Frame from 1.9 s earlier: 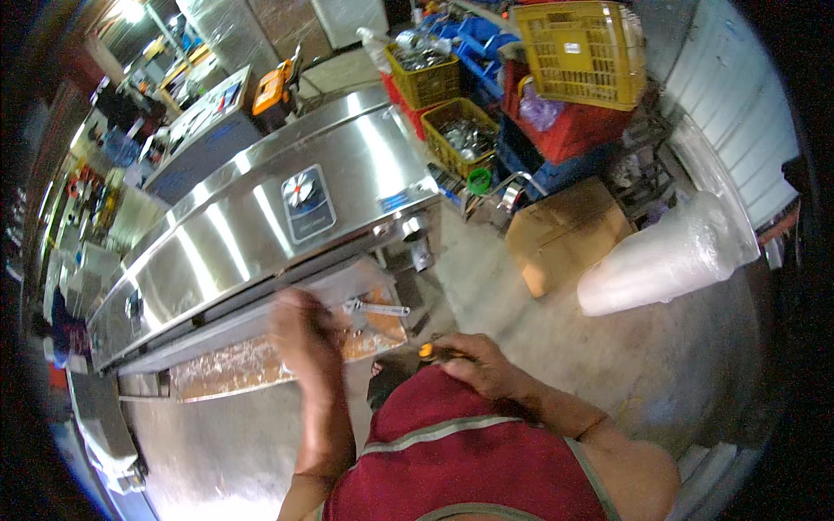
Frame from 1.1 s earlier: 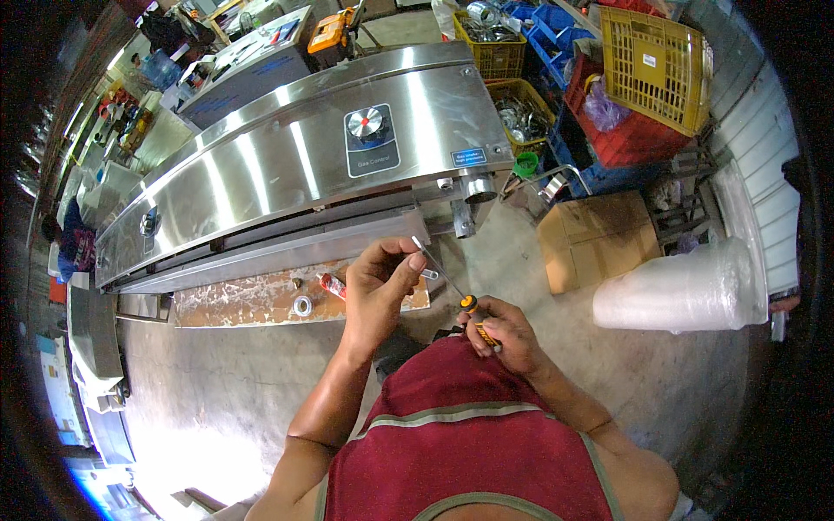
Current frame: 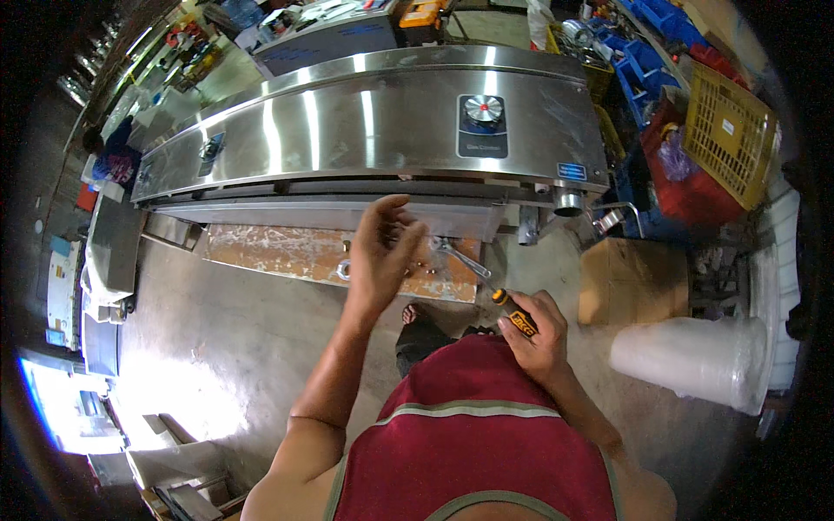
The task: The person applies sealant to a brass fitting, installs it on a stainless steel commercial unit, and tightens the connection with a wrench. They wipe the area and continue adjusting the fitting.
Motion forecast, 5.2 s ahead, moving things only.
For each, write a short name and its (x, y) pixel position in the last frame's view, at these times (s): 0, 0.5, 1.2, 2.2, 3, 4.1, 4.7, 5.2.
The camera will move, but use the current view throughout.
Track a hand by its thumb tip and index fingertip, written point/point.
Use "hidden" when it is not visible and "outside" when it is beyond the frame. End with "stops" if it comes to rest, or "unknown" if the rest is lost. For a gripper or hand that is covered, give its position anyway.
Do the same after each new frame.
orange and black screwdriver: (499, 297) (489, 308) (512, 353) (458, 304) (369, 244) (342, 256) stops
red and silver sealant tube: (385, 259) (385, 259) (385, 259) (385, 259) (385, 259) (395, 277) (450, 332) (442, 328)
brass fitting: (347, 245) (347, 245) (347, 245) (347, 245) (337, 244) (314, 266) hidden hidden
small white tube cap: (372, 244) (372, 244) (372, 244) (372, 244) hidden (377, 264) (418, 324) (422, 319)
left hand: (418, 227)/(415, 216) (428, 276)/(429, 262) (449, 376)/(440, 376) (412, 309)/(414, 302) (353, 253)/(342, 245) (329, 269)/(324, 268) (416, 334)/(417, 318) (420, 325)/(411, 339)
right hand: (503, 319)/(512, 293) (499, 332)/(501, 307) (527, 362)/(517, 336) (482, 325)/(476, 303) (387, 263)/(385, 243) (388, 281)/(394, 274) (433, 337)/(437, 336) (431, 343)/(434, 326)

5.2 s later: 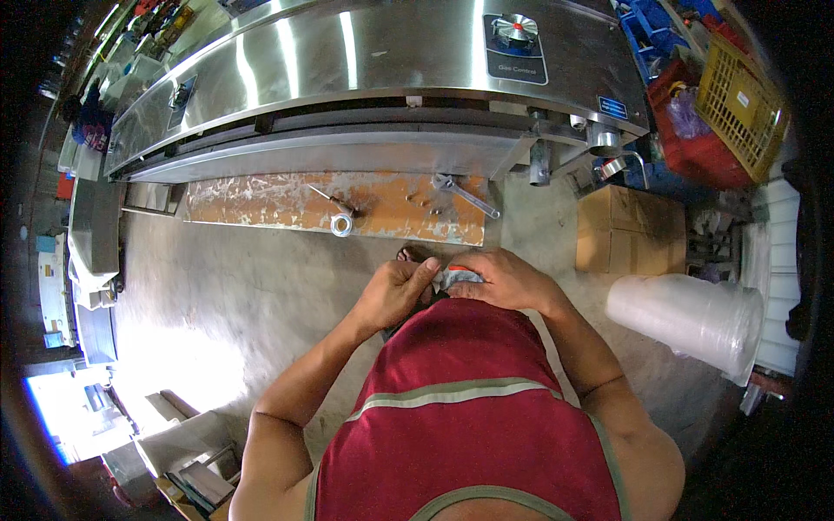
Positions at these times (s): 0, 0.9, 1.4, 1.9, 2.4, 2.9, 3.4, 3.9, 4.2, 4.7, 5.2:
red and silver sealant tube: (460, 277) (470, 269) (474, 255) (480, 255) (451, 263) (443, 283) (454, 266) (409, 270) (401, 296) (411, 294) (418, 289)
brass fitting: hidden (430, 253) (424, 258) (418, 264) (411, 271) (409, 286) hidden hidden hidden (380, 309) (389, 297)
small white tube cap: (438, 267) (445, 257) (408, 231) (385, 215) stops
left hand: (436, 274)/(424, 290) (446, 262)/(443, 259) (386, 218)/(376, 215) (409, 230)/(405, 227) (445, 276)/(437, 250) (440, 288)/(434, 266) (447, 290)/(437, 257) (410, 296)/(391, 263) (401, 311)/(388, 280) (414, 304)/(404, 278) (419, 296)/(410, 270)
right hand: (451, 295)/(450, 275) (456, 281)/(458, 269) (470, 258)/(466, 244) (477, 261)/(473, 245) (454, 268)/(451, 253) (456, 282)/(460, 246) (467, 278)/(460, 240) (421, 272)/(407, 240) (416, 301)/(396, 266) (422, 301)/(403, 262) (428, 293)/(411, 262)

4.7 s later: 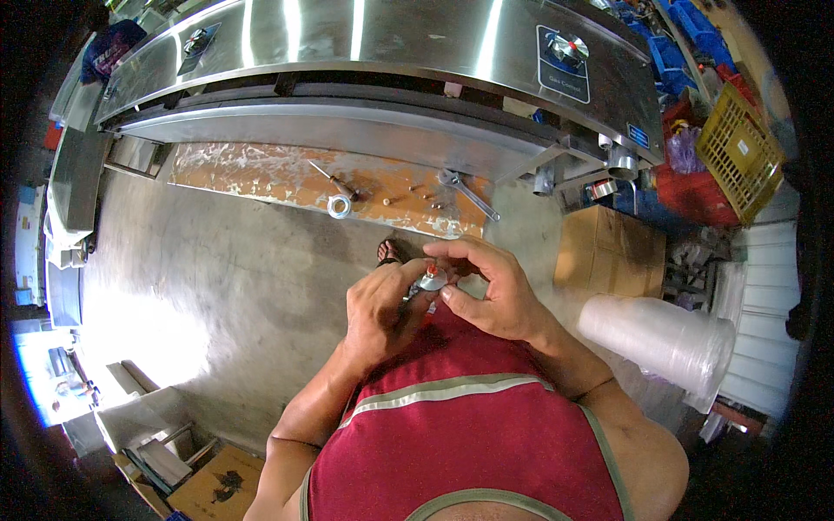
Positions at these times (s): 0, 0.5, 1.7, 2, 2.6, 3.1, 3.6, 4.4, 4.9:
red and silver sealant tube: (431, 283) (439, 278) (458, 291) (459, 288) (461, 286) (457, 279) (450, 262) (454, 210) (456, 203)
brass fitting: (409, 294) (415, 286) hidden hidden (436, 286) (432, 278) (424, 264) (397, 247) (400, 224)
left hand: (430, 294)/(427, 266) (435, 287)/(432, 259) (440, 304)/(448, 267) (441, 302)/(452, 267) (445, 293)/(455, 262) (447, 281)/(449, 258) (440, 264)/(443, 244) (407, 251)/(395, 237) (405, 238)/(398, 216)
right hand: (446, 291)/(431, 249) (450, 284)/(435, 250) (461, 294)/(454, 257) (464, 293)/(456, 260) (460, 292)/(456, 263) (462, 282)/(457, 257) (456, 268)/(468, 236) (458, 211)/(462, 189) (465, 203)/(467, 181)

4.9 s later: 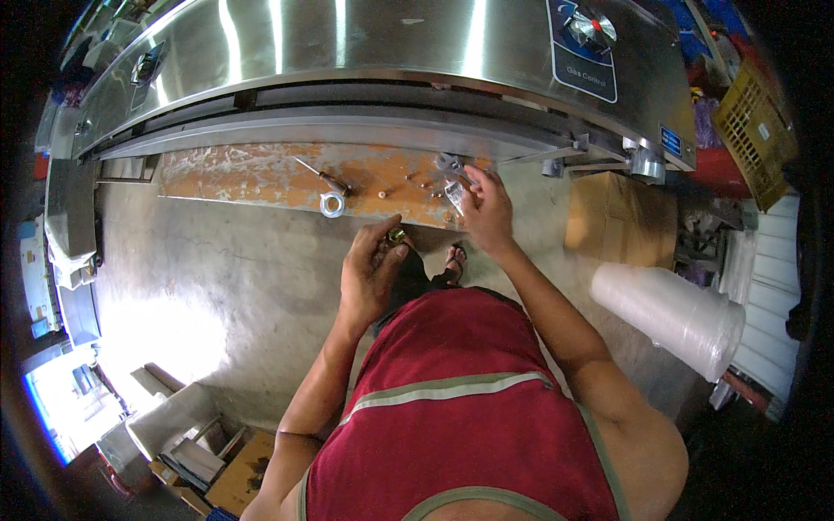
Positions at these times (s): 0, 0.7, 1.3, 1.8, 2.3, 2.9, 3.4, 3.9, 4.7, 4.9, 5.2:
red and silver sealant tube: (456, 198) (499, 239) (499, 239) (499, 239) (499, 239) (499, 239) (464, 201) (450, 192) (473, 224) (469, 239) (468, 259)
brass fitting: (395, 236) (453, 258) (461, 257) (455, 268) (445, 275) (436, 273) (381, 238) (386, 215) (392, 175) stops
left hand: (402, 251)/(393, 226) (459, 279)/(447, 241) (462, 278)/(457, 243) (457, 289)/(455, 255) (447, 285)/(439, 273) (440, 286)/(428, 278) (390, 250)/(373, 228) (394, 219)/(386, 206) (435, 210)/(429, 186) (464, 233)/(459, 204) (462, 255)/(458, 215)
right hand: (467, 196)/(467, 171) (503, 296)/(475, 261) (526, 287)/(505, 274) (506, 294)/(486, 278) (508, 324)/(474, 301) (495, 307)/(458, 278) (472, 214)/(478, 188) (454, 200)/(456, 173) (484, 217)/(498, 191) (483, 230)/(496, 198) (482, 252)/(497, 218)

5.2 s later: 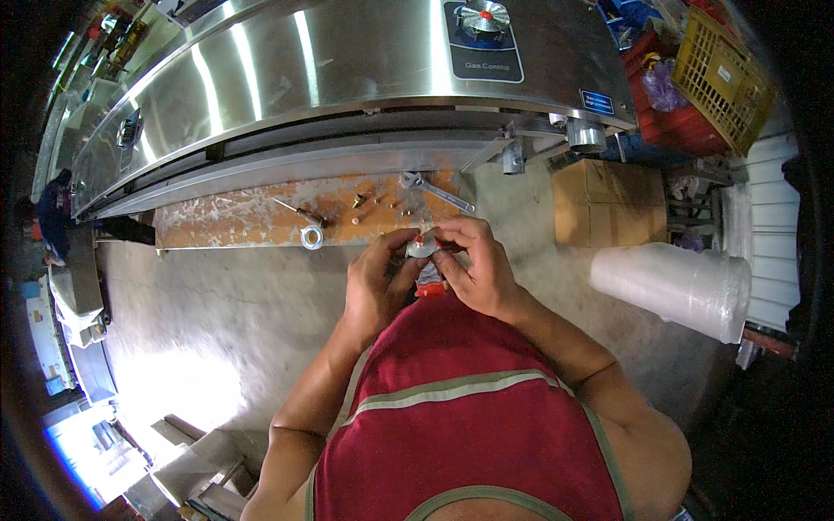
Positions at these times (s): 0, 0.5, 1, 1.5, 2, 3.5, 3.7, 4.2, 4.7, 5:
red and silver sealant tube: (426, 264) (438, 278) (431, 290) (432, 303) (442, 305) (431, 298) (423, 289) (433, 221) (434, 204) (437, 205)
brass fitting: (360, 199) (360, 199) (360, 199) (360, 199) (360, 199) (360, 199) (360, 199) (356, 203) (356, 198) (354, 216)
left hand: (419, 261)/(408, 224) (426, 295)/(412, 243) (416, 287)/(409, 264) (416, 293)/(416, 277) (424, 299)/(427, 285) (420, 294)/(413, 279) (405, 280)/(391, 263) (358, 207)/(349, 197) (362, 202)/(357, 194) (362, 226)/(349, 210)
right hand: (438, 255)/(444, 220) (449, 270)/(466, 246) (441, 283)/(455, 249) (435, 290)/(444, 264) (444, 299)/(453, 295) (435, 298)/(429, 271) (434, 276)/(444, 232) (440, 222)/(435, 192) (435, 213)/(433, 183) (436, 215)/(434, 186)

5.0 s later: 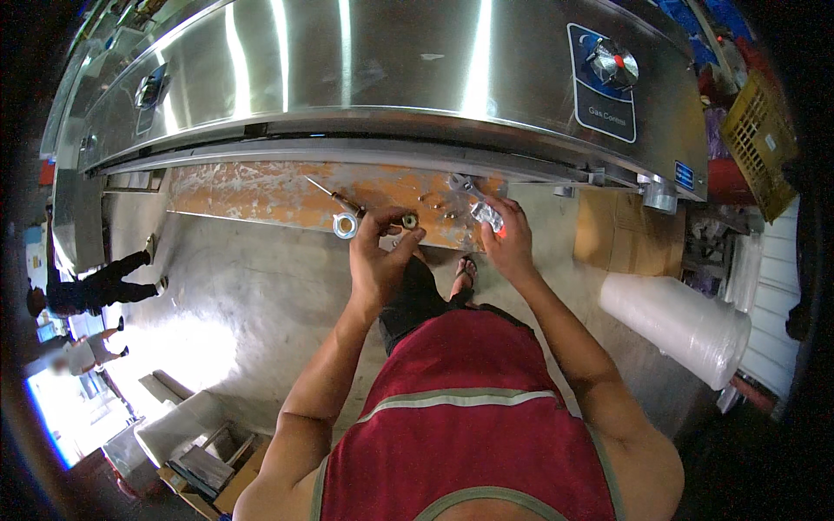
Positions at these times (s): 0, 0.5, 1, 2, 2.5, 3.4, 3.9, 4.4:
brass fitting: (408, 221) (468, 277) (488, 298) (484, 308) (464, 294) (505, 218) (605, 200) (610, 173)
left hand: (416, 233)/(403, 214) (470, 297)/(458, 257) (484, 318)/(490, 270) (482, 323)/(493, 282) (457, 305)/(457, 265) (499, 223)/(508, 219) (601, 204)/(600, 199) (608, 177)/(607, 177)
right hand: (484, 227)/(489, 198) (519, 324)/(503, 277) (532, 327)/(506, 294) (527, 311)/(502, 315) (513, 328)/(480, 312) (599, 274)/(621, 249) (709, 246)/(726, 230) (722, 166)/(739, 145)

